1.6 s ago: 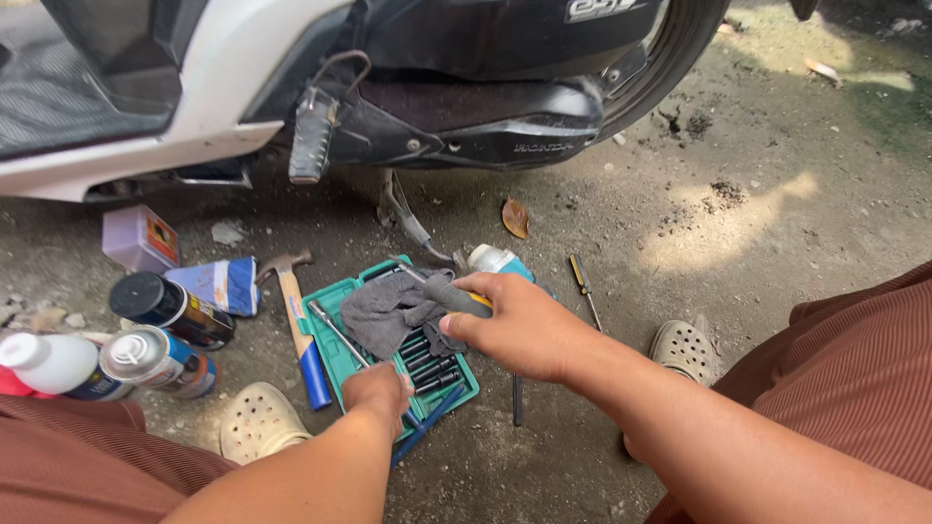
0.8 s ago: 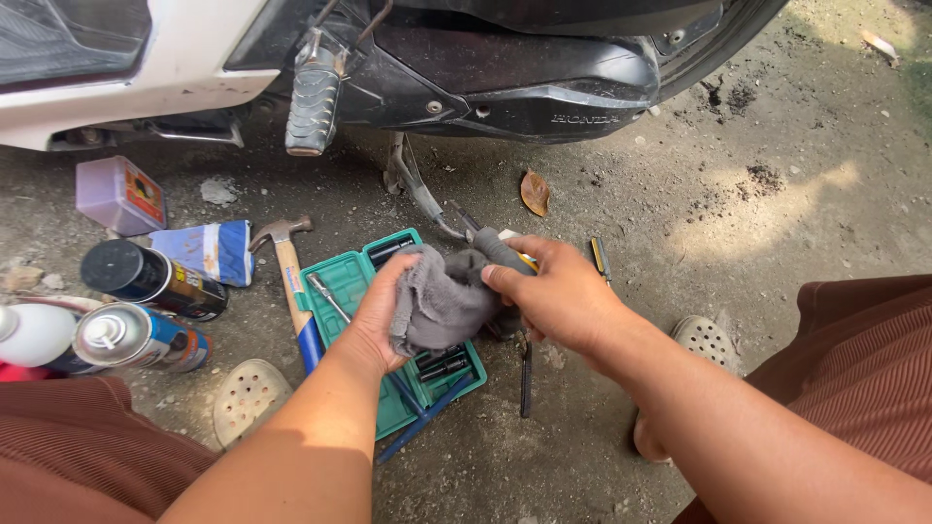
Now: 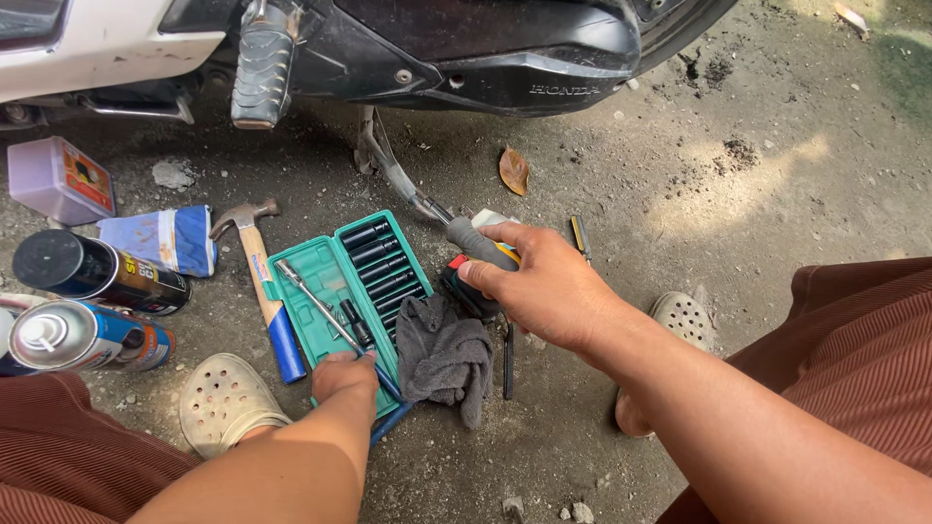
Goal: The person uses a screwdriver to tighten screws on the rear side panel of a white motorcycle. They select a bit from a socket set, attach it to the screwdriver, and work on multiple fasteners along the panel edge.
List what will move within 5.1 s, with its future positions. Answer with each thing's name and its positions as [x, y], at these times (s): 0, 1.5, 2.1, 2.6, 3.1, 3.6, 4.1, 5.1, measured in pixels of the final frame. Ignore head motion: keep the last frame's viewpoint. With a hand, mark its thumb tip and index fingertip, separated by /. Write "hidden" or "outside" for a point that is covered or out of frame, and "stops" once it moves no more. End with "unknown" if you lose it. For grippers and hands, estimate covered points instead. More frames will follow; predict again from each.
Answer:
gray and yellow screwdriver: [470, 239] [454, 242] [454, 250] [450, 244] [553, 242] [731, 261] [726, 247] [673, 217]
blue T-handle socket wrench: [349, 341] [300, 346] [326, 411] stops
small metal screw: hidden [333, 356] [331, 365] [357, 324] [397, 258] [471, 137] [501, 124] [500, 98]
left hand: [370, 353]/[352, 359] [333, 372]/[326, 357] [324, 379]/[331, 370] [347, 336]/[346, 341] [396, 190]/[405, 193] [457, 121]/[468, 122] [499, 100]/[504, 99] [500, 72]/[498, 83]
right hand: [461, 271]/[474, 242] [447, 276]/[464, 248] [445, 281]/[452, 247] [436, 274]/[446, 233] [557, 294]/[554, 229] [753, 344]/[715, 226] [742, 327]/[712, 217] [678, 253]/[646, 256]

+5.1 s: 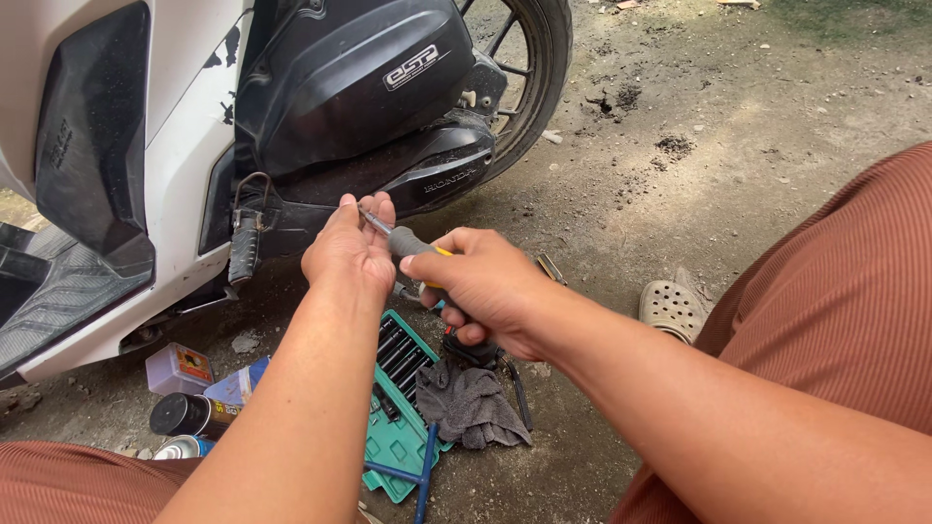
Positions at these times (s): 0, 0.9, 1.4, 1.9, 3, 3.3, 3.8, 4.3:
gray and yellow screwdriver: [408, 245] [308, 115] [305, 110] [300, 124] [299, 109] [291, 112] [299, 131] [288, 123]
small metal screw: [360, 208] [280, 69] hidden hidden hidden hidden hidden hidden
left hand: [344, 198]/[355, 201] [305, 84]/[288, 65] [297, 77]/[303, 83] [281, 82]/[309, 111] [294, 83]/[311, 121] [287, 92]/[299, 111] [287, 97]/[276, 92] [272, 86]/[288, 101]
right hand: [406, 264]/[420, 268] [292, 133]/[304, 141] [289, 128]/[321, 110] [308, 94]/[287, 120] [327, 100]/[292, 117] [290, 118]/[281, 144] [305, 114]/[288, 138] [290, 105]/[260, 124]

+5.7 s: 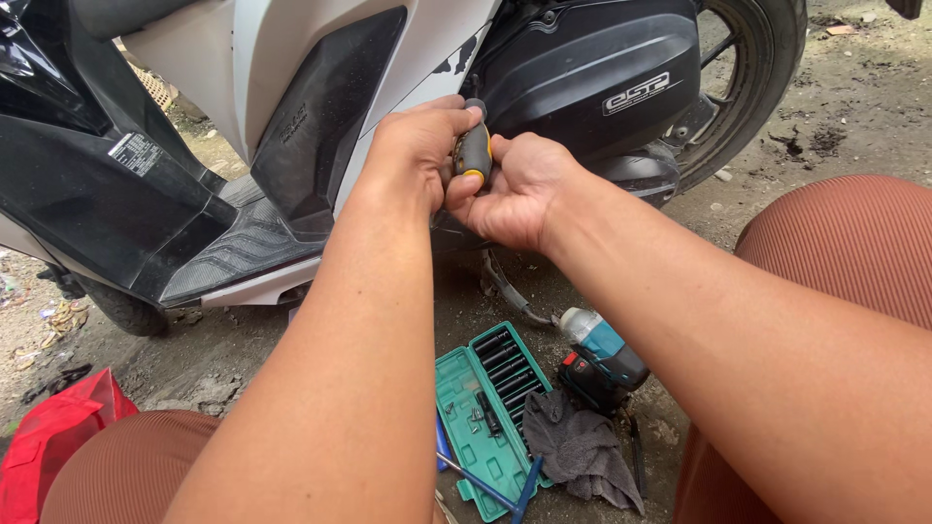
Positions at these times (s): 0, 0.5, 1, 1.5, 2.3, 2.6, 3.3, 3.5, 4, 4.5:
gray and yellow screwdriver: [472, 138] [477, 121] [465, 126] [477, 134] [475, 146] [483, 134] [479, 142] [491, 131] [485, 122] [469, 134]
left hand: [474, 109]/[462, 97] [469, 84]/[473, 112] [461, 90]/[460, 80] [462, 116]/[472, 134] [483, 105]/[480, 124] [473, 107]/[484, 120] [488, 116]/[460, 95] [480, 106]/[490, 133] [476, 99]/[483, 116] [468, 104]/[468, 106]
right hand: [488, 137]/[453, 130] [495, 111]/[456, 139] [471, 121]/[440, 109] [484, 159]/[467, 150] [489, 110]/[465, 152] [484, 117]/[453, 140] [502, 114]/[483, 166] [503, 134]/[484, 138] [470, 117]/[477, 167] [483, 136]/[456, 161]

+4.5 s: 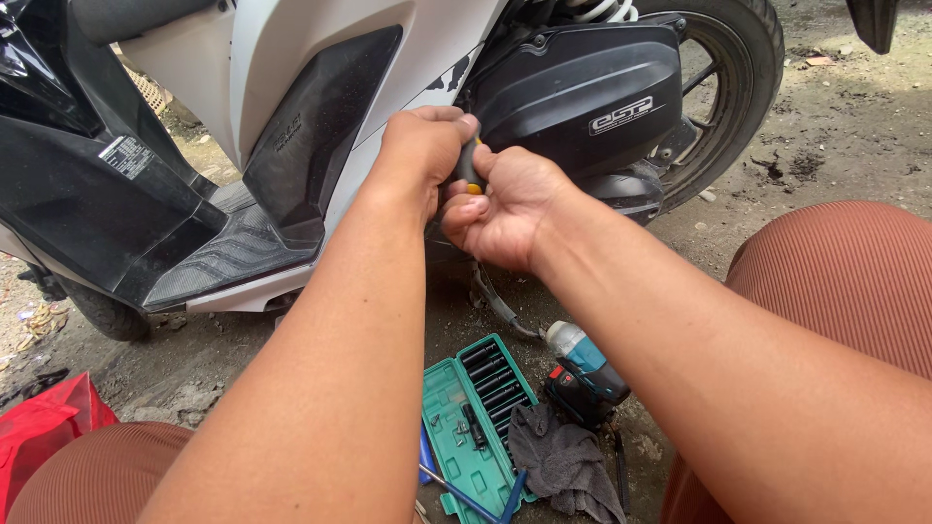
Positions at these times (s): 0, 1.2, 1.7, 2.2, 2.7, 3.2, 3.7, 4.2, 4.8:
gray and yellow screwdriver: [469, 146] [502, 125] [476, 129] [476, 132] [478, 127] [458, 132] [455, 159] [477, 148] [495, 131]
left hand: [469, 117]/[469, 119] [481, 113]/[479, 105] [467, 100]/[484, 100] [464, 115]/[463, 105] [472, 120]/[480, 125] [462, 123]/[470, 135] [462, 114]/[459, 139] [475, 111]/[461, 96] [484, 113]/[484, 97]
right hand: [483, 148]/[456, 171] [527, 113]/[495, 131] [499, 112]/[494, 136] [497, 119]/[492, 153] [473, 125]/[513, 145] [466, 127]/[461, 161] [458, 117]/[439, 168] [503, 116]/[467, 166] [491, 129]/[490, 120]

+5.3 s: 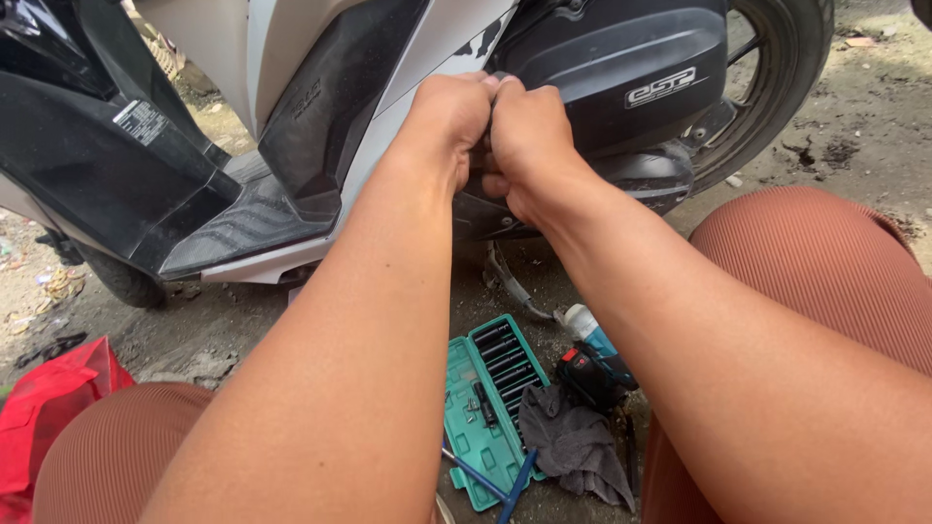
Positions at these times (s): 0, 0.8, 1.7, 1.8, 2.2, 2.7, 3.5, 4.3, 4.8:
gray and yellow screwdriver: [495, 83] [504, 282] [505, 321] [506, 320] [506, 314] [507, 317] [623, 364] [616, 344] [620, 347]
small metal screw: [472, 406] hidden hidden hidden hidden hidden [512, 331] [537, 294] [544, 317]
left hand: [496, 73]/[516, 90] [448, 294]/[461, 298] [452, 398]/[449, 385] [452, 400]/[448, 385] [451, 390]/[449, 385] [441, 347]/[446, 351] [478, 292]/[491, 301] [508, 289]/[524, 274] [521, 295]/[539, 286]
right hand: [499, 74]/[481, 111] [493, 291]/[495, 292] [509, 354]/[507, 345] [508, 353]/[509, 344] [509, 344]/[511, 339] [516, 353]/[511, 343] [630, 403]/[617, 386] [633, 392]/[622, 363] [652, 393]/[627, 359]

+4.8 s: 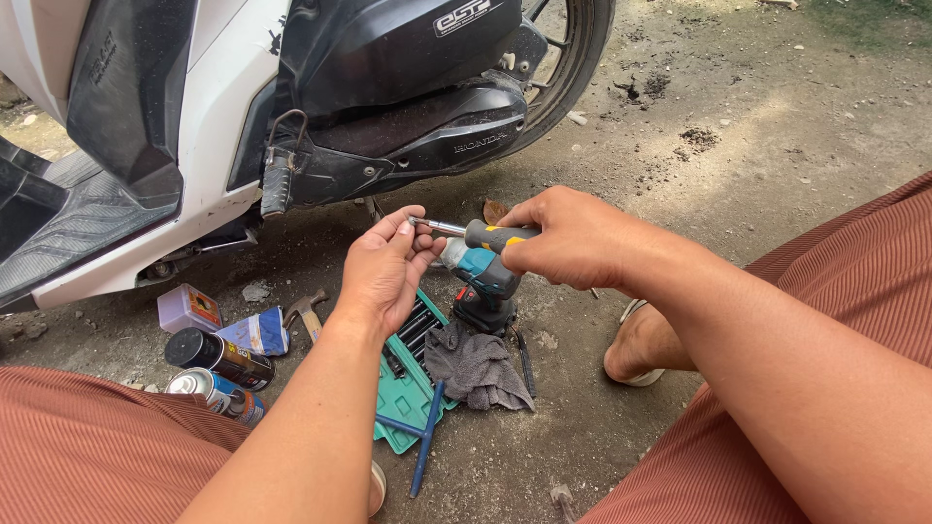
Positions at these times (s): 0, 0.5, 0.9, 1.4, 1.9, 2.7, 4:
gray and yellow screwdriver: [488, 236] [523, 194] [588, 78] [558, 47] [539, 52] [541, 78] [524, 64]
small metal screw: [412, 220] [453, 166] [470, 102] [485, 47] [490, 47] [524, 13] [514, 3]
left hand: [406, 220]/[422, 210] [453, 158]/[466, 153] [517, 33]/[533, 38] [484, 51]/[494, 51] [484, 57]/[498, 52] [541, 44]/[547, 57] [523, 42]/[506, 49]
right hand: [516, 264]/[500, 248] [535, 221]/[517, 205] [580, 107]/[574, 100] [553, 72]/[559, 87] [543, 41]/[542, 75] [549, 75]/[528, 82] [546, 49]/[532, 88]

